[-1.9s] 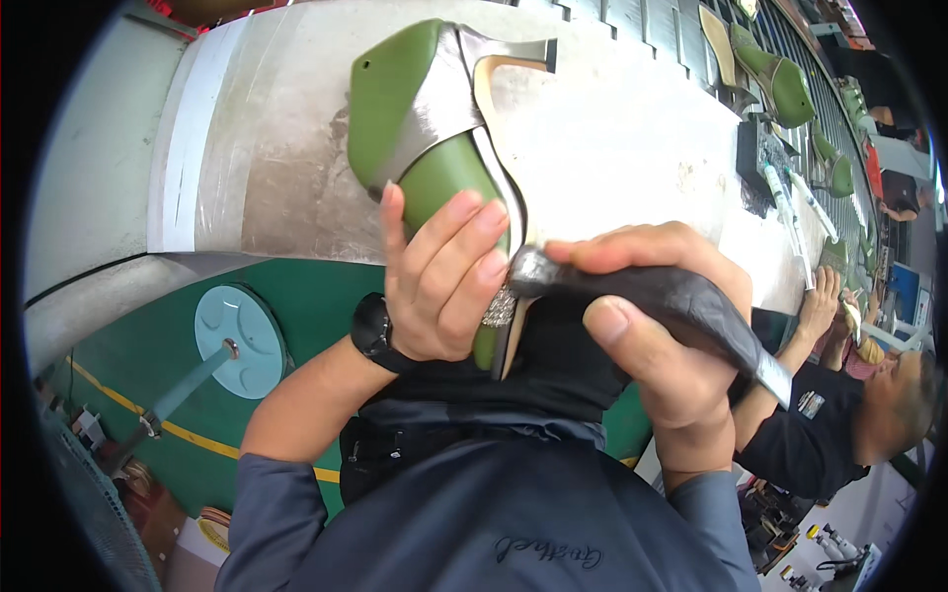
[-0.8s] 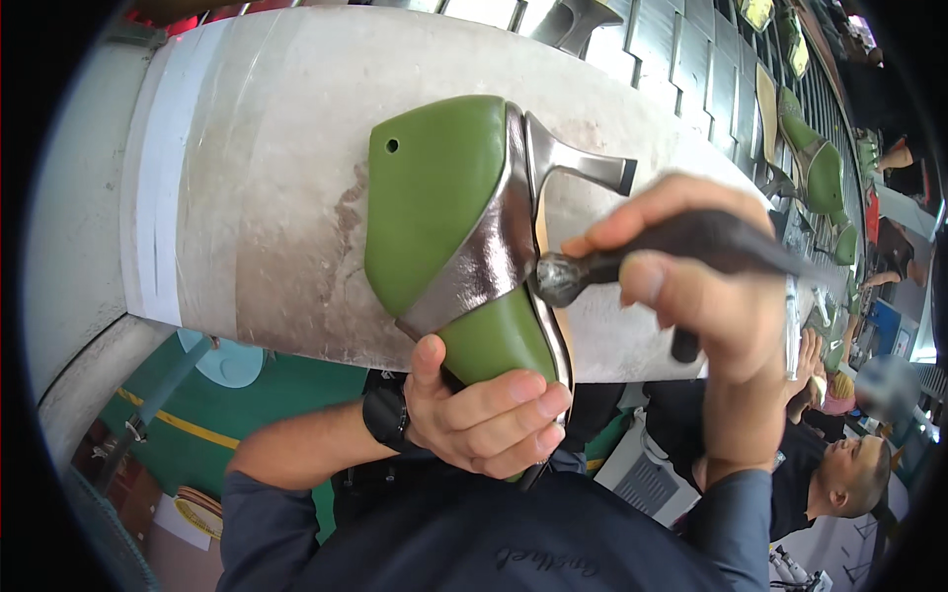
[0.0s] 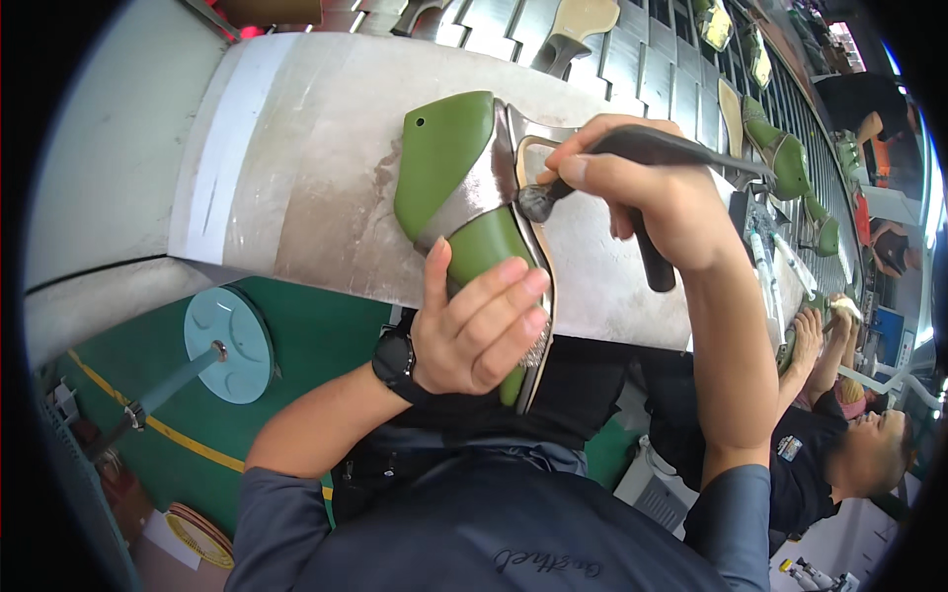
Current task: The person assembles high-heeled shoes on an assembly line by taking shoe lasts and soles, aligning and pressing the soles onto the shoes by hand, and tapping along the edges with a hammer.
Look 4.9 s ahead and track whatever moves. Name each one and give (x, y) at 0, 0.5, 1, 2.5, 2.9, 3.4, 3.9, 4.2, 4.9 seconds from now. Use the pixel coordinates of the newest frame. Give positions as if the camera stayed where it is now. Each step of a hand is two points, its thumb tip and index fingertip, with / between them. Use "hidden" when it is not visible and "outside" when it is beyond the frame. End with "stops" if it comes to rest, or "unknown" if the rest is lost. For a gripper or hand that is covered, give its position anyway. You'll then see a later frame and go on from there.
silver high-heeled shoe on green last: (477, 229) (384, 167) (722, 56) (695, 67) stops
black cobbler's hammer: (640, 155) (626, 210) stops
green last with silver upper: (714, 22) (714, 22) (714, 22) (714, 22) (729, 5) (437, 203) (306, 120) (304, 106) (305, 93)
tan sole with silver heel: (730, 121) (730, 121) (730, 121) (739, 23) (714, 15) (585, 279) (555, 125) (547, 145) (536, 149)
left hand: (543, 335)/(532, 311) (242, 271)/(277, 191) (529, 246)/(521, 178) (517, 278)/(513, 225) (509, 297)/(505, 240) (468, 226)/(476, 165) (299, 167)/(323, 48) (287, 118)/(335, 9) (240, 38)/outside
right hand: (573, 159)/(566, 164) (617, 265)/(631, 202) (742, 76)/(725, 68) (735, 23)/(750, 24) (723, 26)/(745, 19) (612, 256)/(536, 215) (592, 95)/(639, 83) (566, 174)/(522, 193) (508, 196)/(513, 227)

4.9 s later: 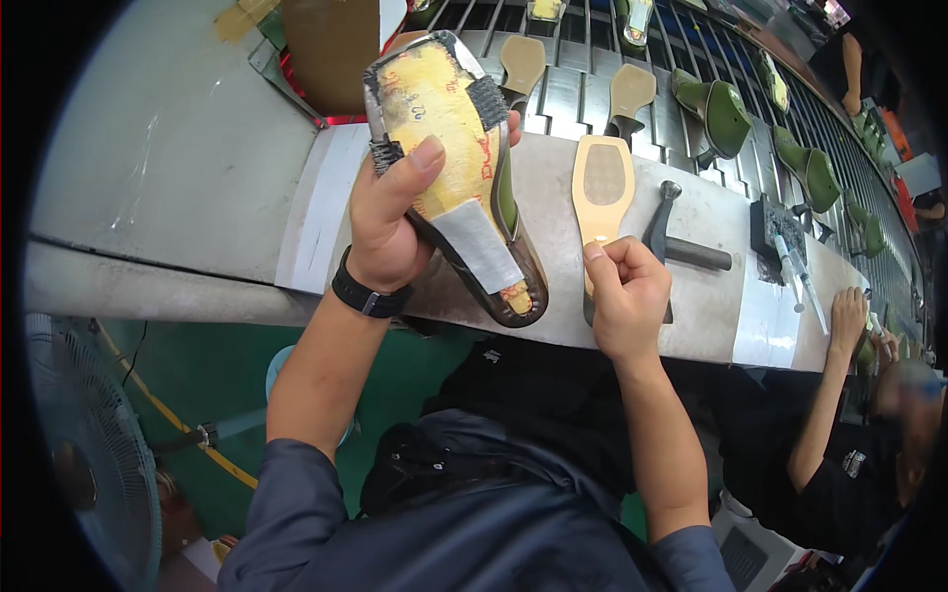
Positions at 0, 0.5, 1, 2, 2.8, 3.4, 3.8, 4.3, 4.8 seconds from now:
green last with silver upper: (452, 170) (447, 186) (457, 177) (518, 210) (526, 187) (520, 206) (562, 198) (496, 222) (472, 197)
tan sole with silver heel: (603, 207) (602, 210) (599, 319) (639, 381) (564, 288) (562, 316) (612, 283) (531, 311) (545, 212)
left hand: (425, 130)/(472, 86) (365, 106)/(442, 69) (419, 111)/(449, 70) (513, 153)/(540, 61) (573, 287)/(597, 128) (553, 186)/(591, 132) (558, 116)/(623, 100) (491, 154)/(538, 162) (487, 33)/(547, 68)
right hand: (588, 244)/(594, 268) (592, 285)/(608, 268) (670, 368)/(639, 340) (608, 400)/(593, 404) (570, 322)/(524, 325) (567, 333)/(535, 359) (627, 278)/(568, 289) (527, 342)/(526, 378) (549, 248)/(521, 272)

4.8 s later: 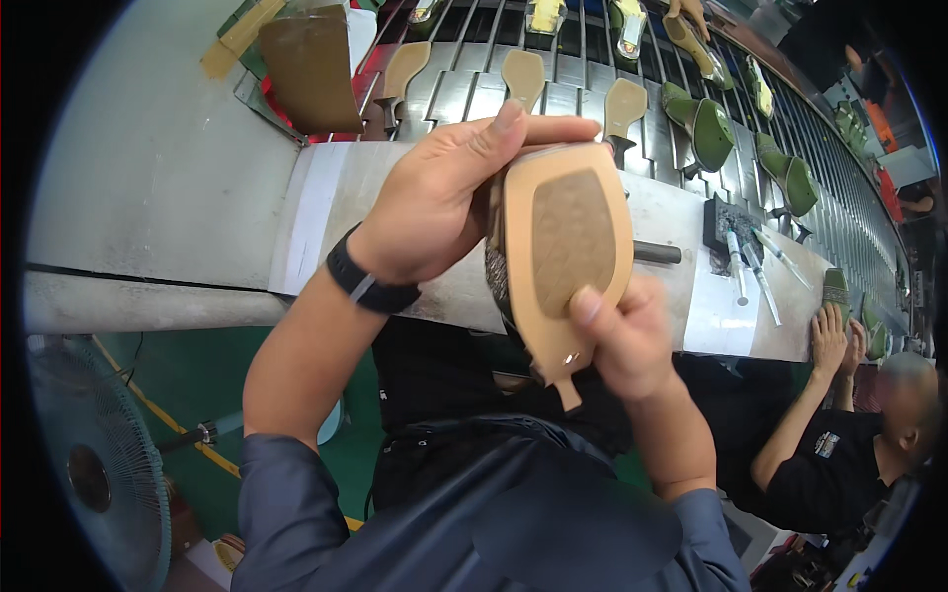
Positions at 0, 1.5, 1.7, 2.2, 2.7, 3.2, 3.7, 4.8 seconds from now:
green last with silver upper: (518, 259) (434, 281) (445, 278) (490, 246) (464, 208) (519, 248) (445, 285) (417, 272)
tan sole with silver heel: (566, 259) (391, 324) (398, 313) (527, 226) (462, 223) (555, 251) (465, 291) (436, 284)
left hand: (537, 119)/(574, 136) (374, 238)/(379, 231) (418, 229)/(404, 211) (501, 86)/(532, 79) (448, 93)/(492, 78) (496, 104)/(565, 125) (365, 162)/(448, 173) (373, 169)/(474, 188)
right hand: (571, 291)/(545, 303) (431, 346)/(474, 377) (437, 334)/(477, 367) (544, 229)/(513, 268) (470, 249)/(465, 287) (582, 179)/(576, 159) (522, 337)/(538, 285) (456, 240)/(440, 211)

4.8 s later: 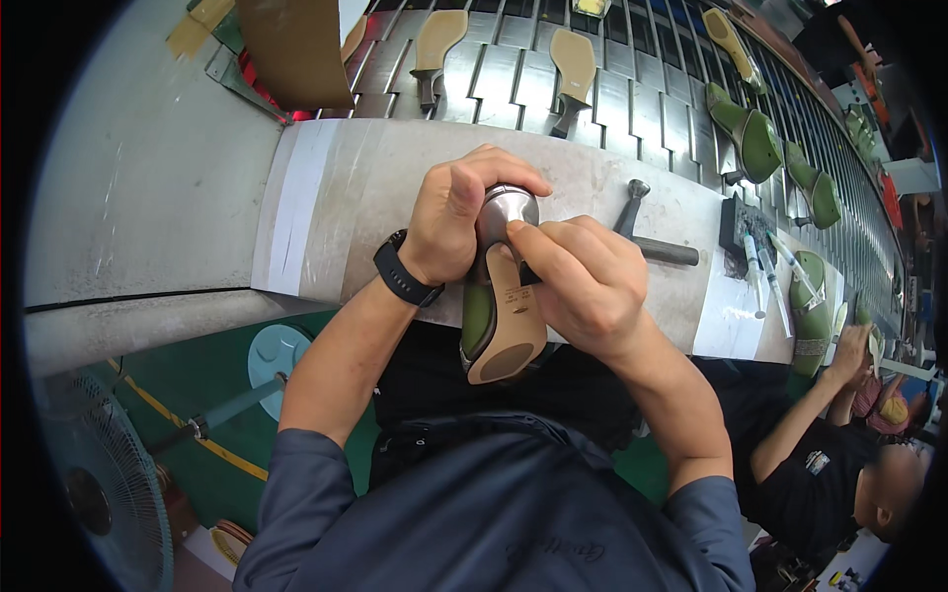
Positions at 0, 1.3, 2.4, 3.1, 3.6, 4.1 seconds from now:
green last with silver upper: (489, 289) (509, 269) (503, 271) (498, 272) (480, 251) (469, 256)
tan sole with silver heel: (511, 303) (548, 269) (543, 269) (537, 267) (497, 233) (475, 285)
left hand: (455, 171)/(540, 189) (549, 144)/(549, 154) (541, 144)/(535, 161) (539, 144)/(534, 160) (431, 203)/(411, 153) (467, 317)/(443, 248)
right hand: (526, 250)/(522, 223) (541, 191)/(567, 181) (529, 226)/(557, 234) (524, 274)/(530, 243) (489, 222)/(518, 170) (480, 292)/(483, 225)

